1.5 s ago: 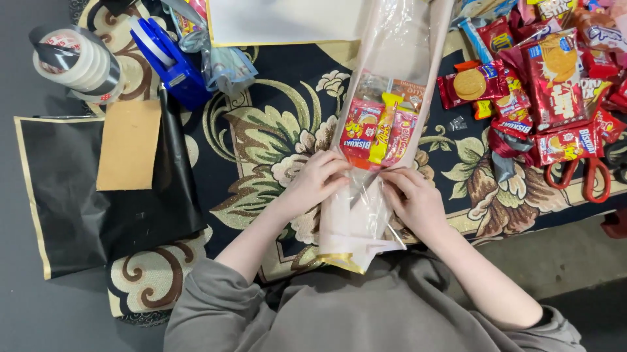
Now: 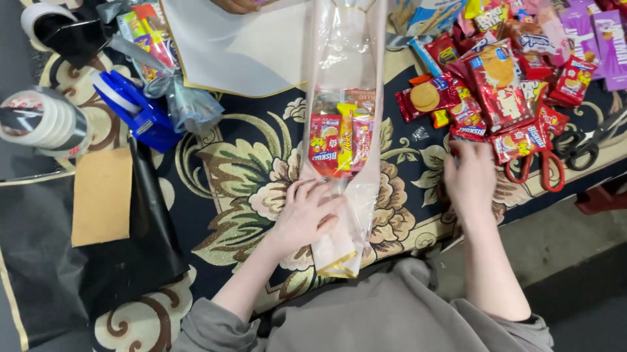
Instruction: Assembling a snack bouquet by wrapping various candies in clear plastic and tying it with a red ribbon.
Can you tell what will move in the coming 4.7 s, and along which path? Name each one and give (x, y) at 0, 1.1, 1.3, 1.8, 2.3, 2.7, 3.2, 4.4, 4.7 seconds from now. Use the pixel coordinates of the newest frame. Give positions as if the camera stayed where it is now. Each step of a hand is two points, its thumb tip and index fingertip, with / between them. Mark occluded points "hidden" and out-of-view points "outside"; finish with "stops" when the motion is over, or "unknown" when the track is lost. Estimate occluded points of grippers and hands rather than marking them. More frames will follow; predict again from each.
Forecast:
red satin ribbon: (470, 147) (453, 144) (444, 147) (511, 87) (534, 99) (459, 70) (440, 66) (366, 162) (231, 222)
gray satin ribbon: (462, 169) (462, 169) (463, 168) (464, 167) (511, 139) (405, 138) (405, 137) (434, 131) (417, 154)
left hand: (338, 217)/(347, 198) (337, 219)/(346, 200) (338, 218)/(346, 199) (338, 218)/(346, 200) (338, 219)/(348, 200) (337, 220)/(348, 202) (337, 220)/(347, 202) (365, 171)/(366, 141) (114, 295)/(115, 229)
right hand: (443, 157)/(447, 144) (466, 135)/(467, 137) (445, 147)/(468, 140) (568, 64)/(559, 70) outside/(557, 12) outside/(528, 4) (438, 105)/(436, 88) (373, 160)/(383, 137) (409, 150)/(397, 136)

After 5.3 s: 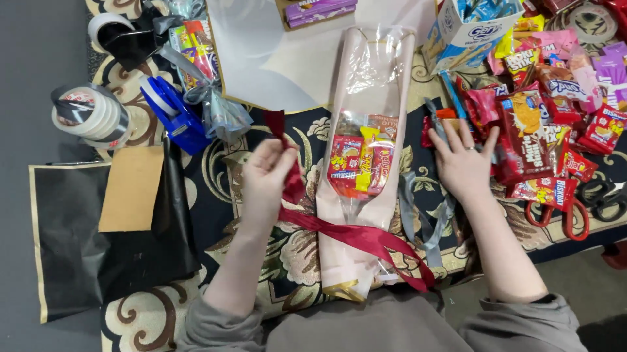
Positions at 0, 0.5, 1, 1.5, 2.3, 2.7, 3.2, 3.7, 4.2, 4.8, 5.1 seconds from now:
red satin ribbon: (338, 231) (344, 236) (351, 236) (361, 237) (369, 238) stops
large dark red Marie Susu biscuit pack: (525, 132) (555, 134) stops
left hand: (286, 150)/(287, 144) (348, 174)/(358, 184) (346, 182)/(352, 191) (348, 187)/(350, 190) (361, 188)/(362, 191) (359, 190)/(361, 194) (356, 193)/(359, 192) (361, 194)/(359, 193) (354, 190)/(353, 187) (356, 190)/(358, 186) (358, 192)/(359, 192)
right hand: (438, 151)/(430, 131) (408, 156)/(399, 145) (350, 183)/(352, 174) (355, 184)/(355, 181) (369, 186)/(368, 186) (370, 188)/(368, 185) (371, 192)/(369, 189) (371, 189)/(372, 194) (375, 188)/(372, 185) (367, 191)/(366, 185) (371, 190)/(370, 188)

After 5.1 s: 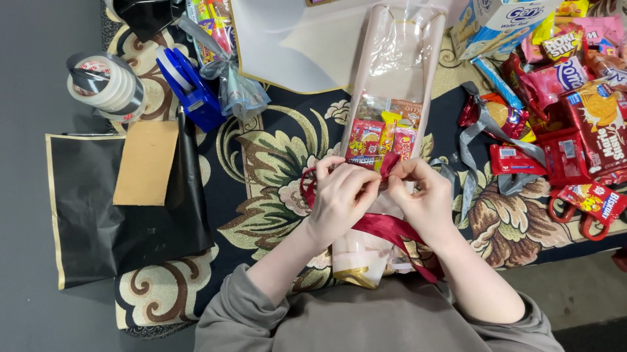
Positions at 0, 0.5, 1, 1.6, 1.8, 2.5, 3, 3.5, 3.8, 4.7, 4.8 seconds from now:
red satin ribbon: (382, 226) (381, 226) (384, 227) (378, 225) (370, 224) (347, 194) (351, 197) (353, 201) (353, 179) (273, 187) (273, 187)
red satin ribbon: hidden hidden hidden hidden (416, 180) (446, 114) (520, 95) (522, 102) stops
gray satin ribbon: (480, 135) (480, 135) (480, 135) (480, 135) (480, 135) (480, 135) (480, 135) (463, 174) (488, 158) stops
left hand: (378, 179)/(379, 179) (377, 180)/(380, 177) (381, 190)/(374, 188) (361, 158)/(366, 154) (340, 149)/(337, 132) (267, 140)/(273, 142) (280, 149)/(277, 149) (345, 200)/(340, 196) (333, 178)/(335, 180) (369, 281)/(362, 247) (366, 282)/(365, 245)
right hand: (390, 177)/(390, 176) (391, 179)/(390, 175) (398, 174)/(395, 171) (405, 157)/(399, 154) (443, 137)/(438, 133) (580, 108)/(565, 101) (486, 119)/(500, 91) (468, 146)/(466, 129) (432, 149)/(430, 124) (395, 269)/(390, 232) (387, 272)/(381, 238)

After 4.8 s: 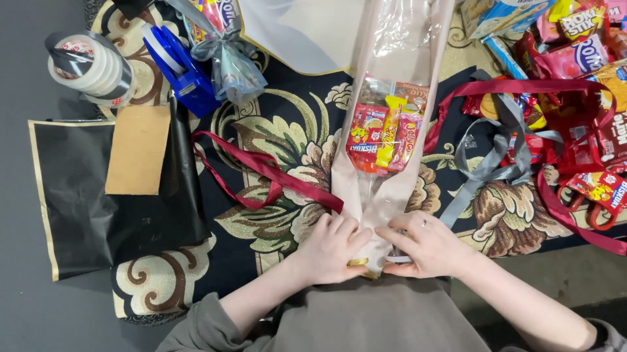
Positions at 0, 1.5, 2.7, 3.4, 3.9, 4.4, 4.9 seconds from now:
red satin ribbon: (269, 174) (257, 164) (276, 157) (308, 160) (313, 154) (407, 191) (425, 172)
left hand: (365, 271)/(365, 234) (323, 202)/(316, 183) (336, 167)/(354, 170) (366, 281)/(388, 284) (311, 153)/(307, 149) (296, 172)/(292, 158) (333, 100)/(338, 101)
right hand: (387, 261)/(382, 227) (413, 196)/(411, 185) (397, 176)/(374, 183) (414, 194)/(422, 199) (433, 188)/(424, 184) (479, 205)/(467, 193) (464, 172)/(446, 157)

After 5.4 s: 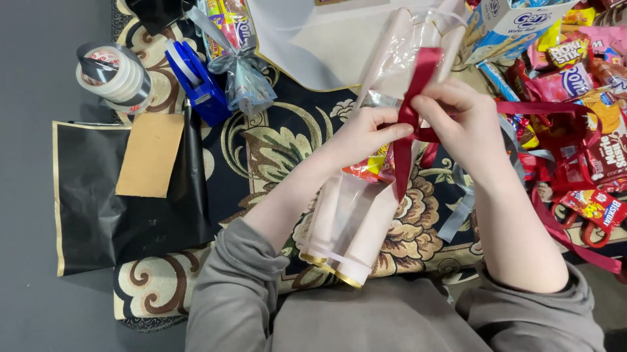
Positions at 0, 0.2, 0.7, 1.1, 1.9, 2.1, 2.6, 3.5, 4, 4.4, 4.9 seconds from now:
snack bouquet wrapped in pink paper and clear plastic: (384, 142) (384, 142) (384, 142) (384, 142) (384, 142) (384, 142) (384, 142) (384, 142) (384, 142) (384, 142) (396, 155)
red satin ribbon: (407, 127) (405, 129) (397, 144) (410, 154) (368, 182) (369, 182) (373, 184) (377, 186) (373, 185) (374, 187) (375, 194)
left hand: (409, 129)/(405, 139) (408, 124)/(404, 138) (381, 148)/(394, 154) (392, 155)/(408, 148) (338, 178)/(338, 168) (330, 176)/(332, 172) (287, 169)/(296, 178) (341, 182)/(340, 180) (348, 183)/(346, 184) (344, 183)/(347, 182) (331, 180)/(340, 184)
right hand: (412, 109)/(409, 101) (424, 141)/(423, 141) (389, 165)/(383, 159) (418, 148)/(406, 134) (414, 198)/(416, 194) (420, 199)/(422, 197) (457, 208)/(460, 209) (437, 208)/(440, 196) (403, 197)/(406, 192) (399, 198)/(402, 195) (416, 211)/(414, 209)

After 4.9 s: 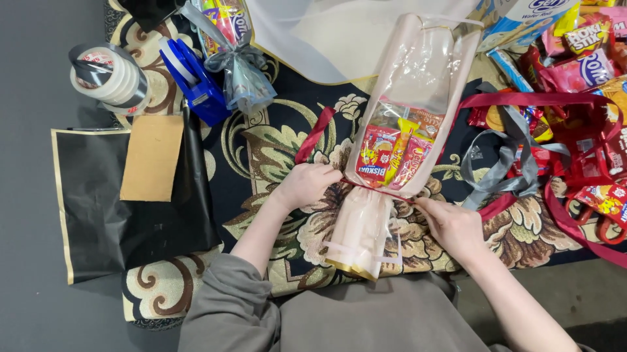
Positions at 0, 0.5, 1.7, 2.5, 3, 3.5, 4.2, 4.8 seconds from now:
red satin ribbon: (377, 191) (376, 192) (388, 196) (392, 187) (385, 184) (388, 186) (382, 193) (382, 196)
left hand: (331, 177)/(340, 181) (336, 181)/(333, 183) (364, 195)/(372, 192) (385, 191)/(391, 179) (386, 189)/(390, 184) (389, 185)/(389, 194) (385, 192)/(389, 183) (376, 199)/(380, 202)
right hand: (420, 208)/(417, 206) (424, 209)/(420, 206) (425, 195)/(420, 199) (395, 192)/(395, 189) (392, 196)/(386, 190) (396, 189)/(392, 183) (388, 204)/(389, 205) (387, 196)/(387, 192)

